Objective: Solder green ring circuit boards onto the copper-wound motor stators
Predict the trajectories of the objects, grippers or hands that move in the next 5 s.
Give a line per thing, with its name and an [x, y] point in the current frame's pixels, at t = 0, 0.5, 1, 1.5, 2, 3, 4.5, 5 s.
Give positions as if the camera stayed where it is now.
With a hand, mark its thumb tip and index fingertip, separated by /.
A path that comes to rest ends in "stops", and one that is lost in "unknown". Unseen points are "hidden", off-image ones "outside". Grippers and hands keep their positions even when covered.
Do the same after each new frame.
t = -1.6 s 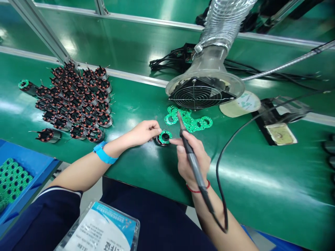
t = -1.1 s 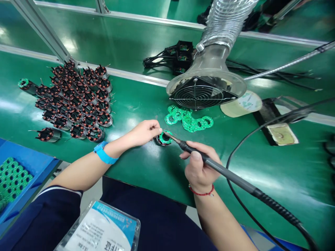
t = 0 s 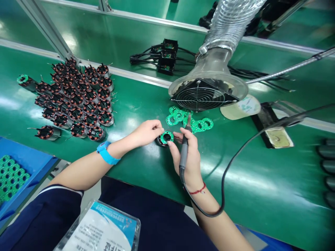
soldering iron: [184, 150] [181, 155] [182, 152] [181, 150] [234, 146] [260, 143] [188, 147] [229, 176]
copper-wound stator with green board: [165, 139] [168, 139] [181, 141] [185, 141] [185, 144] [161, 66] stops
copper-wound motor stator: hidden hidden hidden hidden hidden hidden [168, 133] [169, 142]
left hand: [162, 130]/[159, 132] [168, 146]/[172, 132] [167, 145]/[174, 132] [169, 144]/[176, 133] [169, 148]/[174, 134] [147, 69]/[142, 60] [168, 142]/[173, 128] [169, 150]/[180, 137]
right hand: [168, 142]/[178, 129] [172, 142]/[175, 133] [167, 143]/[180, 129] [168, 142]/[178, 129] [219, 135]/[233, 120] [254, 127]/[251, 117] [182, 144]/[182, 133] [208, 160]/[206, 153]

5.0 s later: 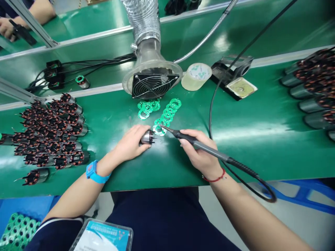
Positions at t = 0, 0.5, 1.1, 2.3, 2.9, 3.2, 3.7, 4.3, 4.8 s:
soldering iron: [202, 146] [206, 145] [206, 144] [205, 145] [202, 152] [203, 152] [197, 150] [180, 138] [163, 146]
green ring circuit board: [159, 130] [159, 130] [159, 130] [159, 130] [159, 130] [159, 130] [159, 130] [157, 130] [155, 140]
left hand: [150, 145]/[153, 130] [153, 141]/[152, 128] [155, 140]/[154, 127] [154, 138]/[151, 126] [156, 139]/[154, 126] [156, 139]/[154, 126] [155, 139]/[154, 126] [148, 145]/[145, 126] [142, 146]/[151, 134]
right hand: [180, 140]/[178, 134] [186, 140]/[182, 137] [186, 138]/[185, 136] [186, 139]/[183, 134] [182, 145]/[179, 141] [183, 144]/[181, 140] [178, 143]/[179, 129] [159, 129]/[165, 120] [147, 147]/[150, 130]

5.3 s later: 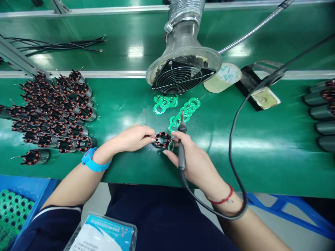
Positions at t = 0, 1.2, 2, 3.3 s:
soldering iron: [182, 150] [179, 144] [182, 139] [171, 139]
copper-wound motor stator: [162, 140] [164, 133] [162, 134] [159, 134]
green ring circuit board: [171, 144] [165, 131] [162, 134] [160, 131]
left hand: [153, 139]/[152, 144] [169, 136]/[169, 126] [162, 136]/[169, 129] [152, 138]/[156, 123]
right hand: [165, 151]/[169, 134] [170, 139]/[171, 123] [168, 137]/[173, 125] [154, 138]/[165, 121]

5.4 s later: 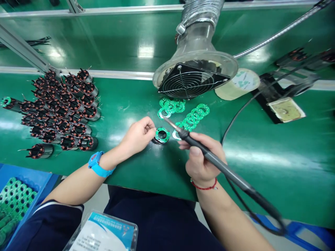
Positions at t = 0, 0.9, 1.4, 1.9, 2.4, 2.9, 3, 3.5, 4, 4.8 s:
soldering iron: hidden [176, 150] [184, 154] [210, 156] [172, 150] [182, 144] [177, 146] [177, 154] [170, 145] [171, 154]

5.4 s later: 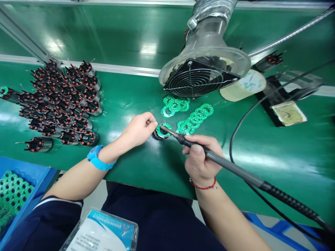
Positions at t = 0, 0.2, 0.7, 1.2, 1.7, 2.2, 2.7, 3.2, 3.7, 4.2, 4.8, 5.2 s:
soldering iron: [215, 157] [215, 157] [185, 143] [184, 142] [178, 142] [178, 142] [260, 118] [249, 114] [257, 117] [254, 118] [241, 112] [249, 112]
copper-wound motor stator: [162, 132] [162, 132] [162, 132] [164, 132] [167, 131] [167, 131] [130, 62] [108, 52] [86, 42] stops
green ring circuit board: [164, 130] [164, 130] [164, 130] [165, 130] [169, 131] [171, 131] [130, 56] [106, 44] [85, 33] stops
copper-wound motor stator: hidden [142, 37] [142, 37] [142, 37] [142, 37] [142, 37] [142, 37] [142, 37] [128, 34] hidden hidden hidden
copper-wound motor stator: hidden hidden hidden hidden [174, 37] [174, 37] [174, 37] [174, 37] [174, 37] [174, 37] [153, 27] [144, 33]
left hand: [155, 123]/[154, 127] [155, 124]/[154, 127] [155, 123]/[154, 127] [162, 138]/[165, 123] [161, 137]/[166, 120] [164, 137]/[169, 122] [137, 69]/[126, 62] [126, 37]/[117, 24] [125, 41]/[117, 33] [117, 38]/[110, 15] [141, 51]/[135, 35] [138, 47]/[131, 44]
right hand: [192, 145]/[184, 139] [191, 144]/[184, 138] [169, 135]/[176, 117] [167, 134]/[177, 120] [162, 136]/[172, 120] [165, 135]/[170, 121] [248, 106]/[247, 99] [246, 103]/[242, 96] [251, 104]/[245, 95] [253, 101]/[253, 86] [234, 103]/[242, 88] [240, 102]/[246, 88]

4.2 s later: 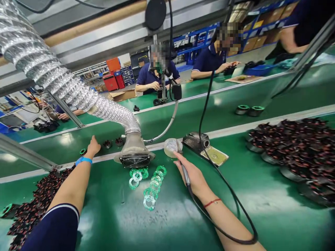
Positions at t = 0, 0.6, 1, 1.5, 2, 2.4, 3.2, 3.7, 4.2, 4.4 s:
soldering iron: [185, 173] [180, 169] [183, 168] [182, 171] [183, 172] [186, 174] [185, 174] [159, 209] [150, 218] [167, 239]
copper-wound motor stator: hidden hidden hidden hidden [98, 168] [72, 201] hidden hidden hidden hidden
copper-wound motor stator: [108, 144] [108, 145] [106, 146] [114, 149] [100, 161] [70, 191] hidden hidden hidden hidden
copper-wound motor stator: [119, 142] [119, 142] [119, 142] [119, 143] [95, 158] [61, 190] hidden hidden hidden hidden
copper-wound motor stator: hidden hidden hidden hidden hidden [71, 240] [93, 238] [125, 215] [127, 210] [130, 211]
green ring circuit board: [149, 203] [149, 203] [149, 203] [149, 203] [149, 203] [149, 203] [149, 203] [148, 201] [139, 205] [138, 205]
left hand: [99, 143]/[95, 135] [113, 145]/[109, 139] [112, 143]/[109, 142] [124, 145]/[122, 143] [102, 166]/[108, 160] [82, 194]/[88, 185] outside/[92, 241] [119, 230]/[123, 205] [124, 221]/[129, 207] [127, 222]/[132, 205]
right hand: [176, 162]/[172, 153] [171, 164]/[172, 153] [173, 164]/[173, 153] [173, 165]/[173, 154] [172, 166]/[173, 155] [173, 168]/[174, 154] [172, 166]/[174, 156] [151, 209]/[149, 197] [144, 213]/[137, 201] [149, 224]/[145, 210]

